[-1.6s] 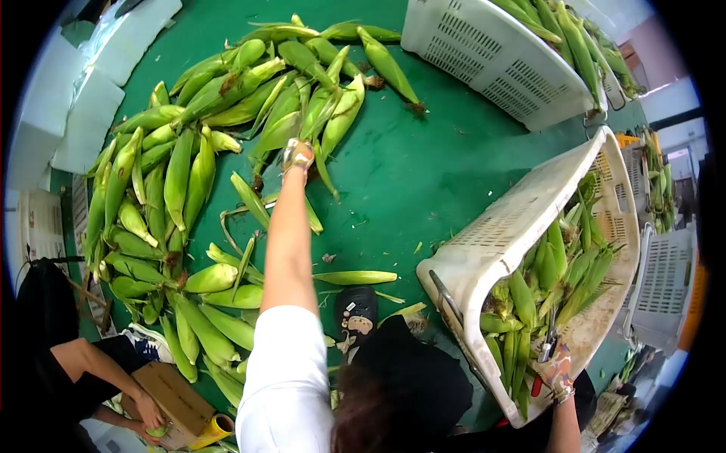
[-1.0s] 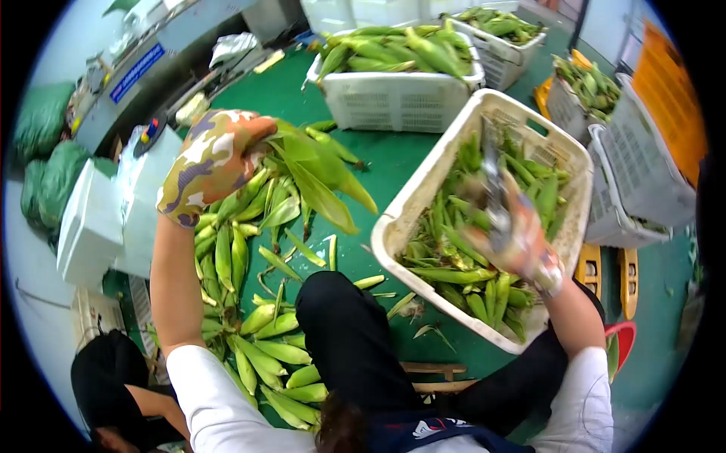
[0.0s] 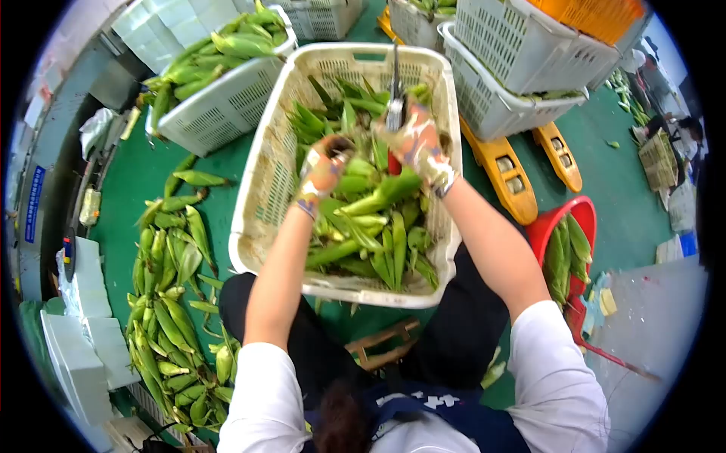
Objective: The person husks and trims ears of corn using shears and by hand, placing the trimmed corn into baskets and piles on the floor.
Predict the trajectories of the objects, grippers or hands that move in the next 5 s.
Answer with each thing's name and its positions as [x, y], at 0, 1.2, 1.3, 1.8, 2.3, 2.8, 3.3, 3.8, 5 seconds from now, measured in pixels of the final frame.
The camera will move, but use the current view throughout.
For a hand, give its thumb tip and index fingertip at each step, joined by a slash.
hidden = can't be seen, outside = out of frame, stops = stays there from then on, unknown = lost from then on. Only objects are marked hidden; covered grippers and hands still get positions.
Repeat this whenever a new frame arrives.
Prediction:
red-handled pruning shears: [395, 113] [355, 149] [346, 143] [379, 148] [380, 123] [365, 181] [367, 186] [368, 207] [332, 206]
ear of corn: [380, 193] [344, 198] [340, 201] [341, 195] [331, 173] [280, 217] [300, 252] [251, 184] [249, 183]
left hand: [349, 153]/[348, 144] [327, 183]/[317, 154] [325, 178]/[318, 158] [286, 154]/[297, 150] [341, 175]/[320, 124] [284, 153]/[277, 133] [310, 208]/[306, 180] [192, 148]/[200, 144] [191, 159]/[192, 162]
right hand: [380, 124]/[395, 112] [348, 167]/[347, 135] [341, 165]/[340, 134] [358, 168]/[359, 161] [367, 131]/[357, 131] [361, 208]/[368, 159] [364, 213]/[359, 190] [354, 241]/[361, 224] [331, 236]/[343, 196]

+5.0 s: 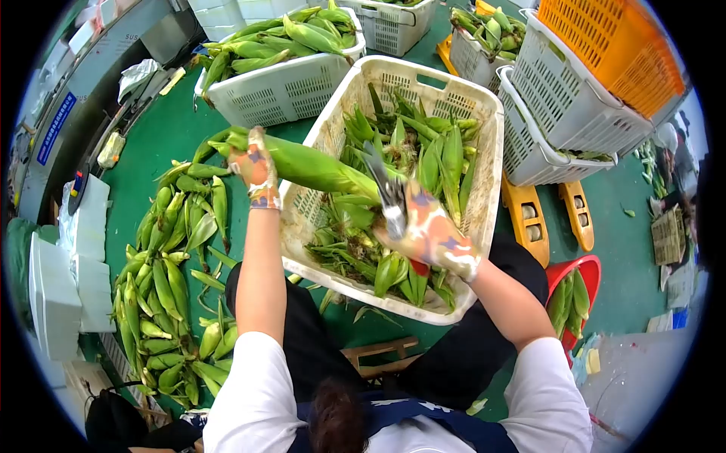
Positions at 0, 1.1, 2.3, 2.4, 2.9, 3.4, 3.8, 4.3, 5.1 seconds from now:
red-handled pruning shears: [392, 210] [354, 234] [382, 259] [387, 275] [446, 220] [451, 256] [429, 265] [389, 288] [449, 155]
ear of corn: [309, 168] [307, 217] [278, 245] [268, 227] [212, 345] [229, 417] stops
ear of corn: hidden hidden hidden hidden hidden hidden hidden [191, 384] [333, 211]
left hand: [257, 127]/[254, 131] [206, 275]/[202, 264] [187, 235]/[213, 236] [182, 249]/[203, 240] [168, 378]/[183, 382] [201, 387]/[199, 389] [201, 365]/[197, 370] [210, 406]/[217, 401] [324, 284]/[332, 262]
right hand: [386, 236]/[403, 203] [339, 247]/[336, 234] [358, 306]/[345, 288] [351, 295]/[353, 293] [432, 217]/[436, 200] [431, 251]/[437, 233] [413, 254]/[421, 232] [361, 264]/[362, 240] [438, 105]/[415, 99]

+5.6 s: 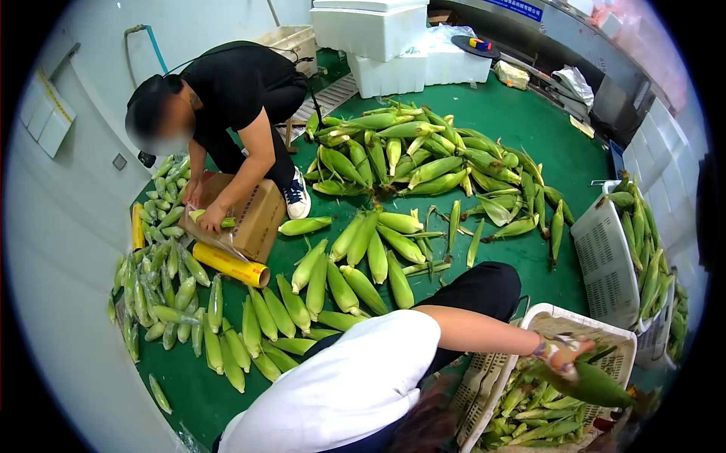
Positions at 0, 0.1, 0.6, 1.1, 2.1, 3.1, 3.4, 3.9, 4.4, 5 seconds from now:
red-handled pruning shears: [613, 414] [611, 412] [604, 402] [598, 405] [593, 415] [585, 438] [595, 440] outside [550, 420] [549, 424]
ear of corn: [590, 384] [578, 386] [540, 384] [532, 391] [570, 390] [587, 409] [589, 409] [572, 389] [540, 379] [531, 388]
left hand: [565, 382]/[588, 346] [585, 384]/[606, 356] [573, 384]/[579, 378] [572, 392]/[574, 385] [595, 362]/[593, 361] [591, 400]/[605, 390] [568, 419]/[597, 399] [607, 390]/[611, 377] [569, 385]/[578, 374] [564, 395]/[563, 388]
right hand: [637, 412]/[641, 406] [628, 401]/[633, 399] [594, 400]/[601, 405] [588, 394]/[590, 397] [590, 406]/[591, 400] [595, 433]/[594, 427] [604, 435]/[611, 425] [600, 445]/[602, 446] [541, 424]/[553, 417] [536, 434]/[552, 416]

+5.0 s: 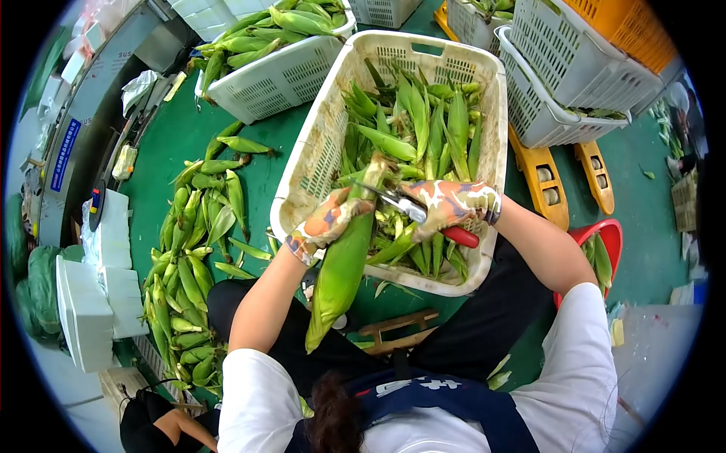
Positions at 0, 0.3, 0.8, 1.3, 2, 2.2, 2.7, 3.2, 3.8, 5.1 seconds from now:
red-handled pruning shears: [411, 210] [420, 158] [390, 246] [448, 179] [470, 188] [460, 177] [431, 163] [441, 176] [514, 114] [470, 147]
ear of corn: [343, 260] [338, 256] [310, 155] [375, 117] [404, 129] [397, 131] [364, 128] [371, 160] [401, 154] [271, 383]
left hand: [361, 201]/[362, 189] [348, 191]/[346, 178] [252, 113]/[259, 111] [291, 105]/[301, 100] [334, 118]/[341, 114] [325, 130]/[331, 127] [293, 138]/[302, 140] [309, 128]/[316, 126] [338, 157]/[348, 155] [222, 367]/[224, 372]
right hand: [416, 241]/[402, 199] [411, 185]/[409, 182] [379, 269]/[383, 256] [437, 196]/[419, 191] [465, 205]/[454, 190] [443, 194]/[466, 172] [426, 178]/[437, 172] [459, 196]/[469, 174] [492, 109]/[495, 94] [464, 156]/[458, 132]

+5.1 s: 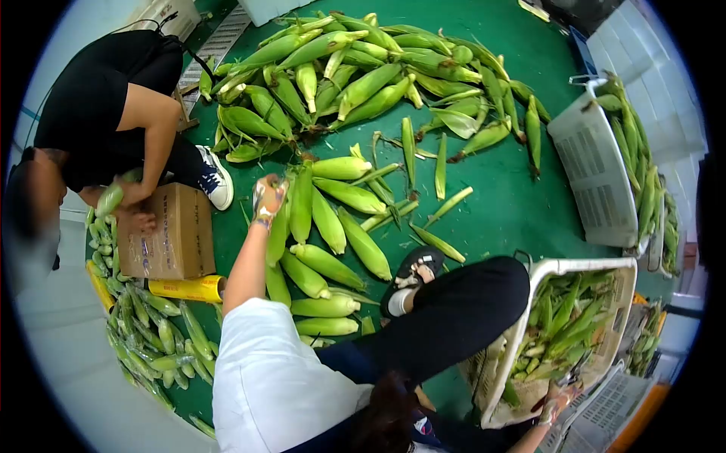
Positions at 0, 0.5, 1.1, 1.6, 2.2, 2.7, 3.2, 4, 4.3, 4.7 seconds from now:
red-handled pruning shears: [567, 387] [580, 382] [611, 367] [602, 402] [613, 403] [597, 388] [597, 382] [593, 368] [590, 375] [592, 366]
ear of corn: [278, 232] [253, 254] stops
ear of corn: [269, 110] [271, 110] [617, 242] [610, 402] [592, 388] [558, 384] [557, 379] [545, 367] stops
left hand: [288, 176]/[277, 176] [269, 121]/[260, 134] [551, 268]/[548, 228] [630, 375]/[635, 360] [586, 387]/[596, 374] [585, 340]/[591, 334] [586, 339]/[595, 332] [576, 351]/[585, 338] [577, 362]/[584, 350] [582, 359]/[589, 352]
right hand: [561, 383]/[578, 378] [555, 384]/[570, 383] [593, 364]/[624, 347] [600, 402]/[612, 383] [609, 400]/[617, 399] [586, 391]/[595, 392] [589, 385]/[596, 386] [585, 370]/[585, 372] [583, 377]/[580, 378] [585, 369]/[583, 370]

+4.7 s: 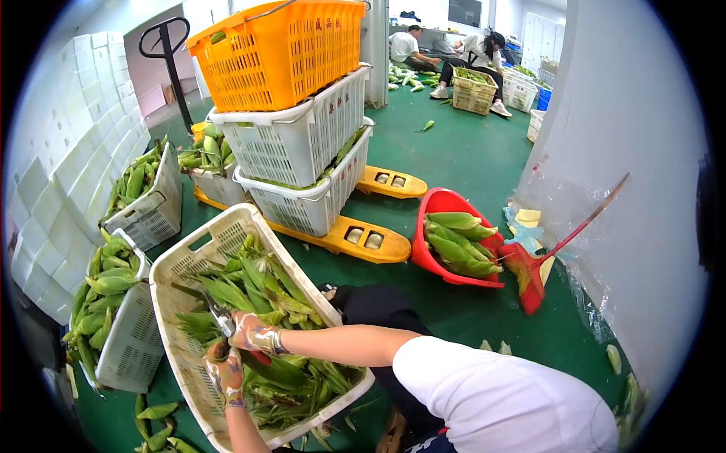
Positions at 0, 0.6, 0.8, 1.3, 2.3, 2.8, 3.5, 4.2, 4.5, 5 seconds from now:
red-handled pruning shears: [225, 323] [236, 327] [235, 322] [242, 356] [354, 224] [445, 167] [201, 449] hidden hidden hidden
ear of corn: [272, 368] [260, 366] [265, 364] [258, 378] [287, 273] [448, 226] hidden hidden hidden hidden
left hand: [230, 351]/[220, 342] [214, 348]/[216, 345] [216, 347]/[215, 342] [189, 366]/[197, 359] [168, 375]/[172, 367] [159, 410]/[161, 404] outside unknown
right hand: [233, 335]/[237, 327] [227, 345]/[226, 333] [229, 332]/[230, 326] [238, 372]/[239, 363] [333, 217]/[324, 227] [433, 160]/[439, 161] outside/[206, 450] outside outside outside

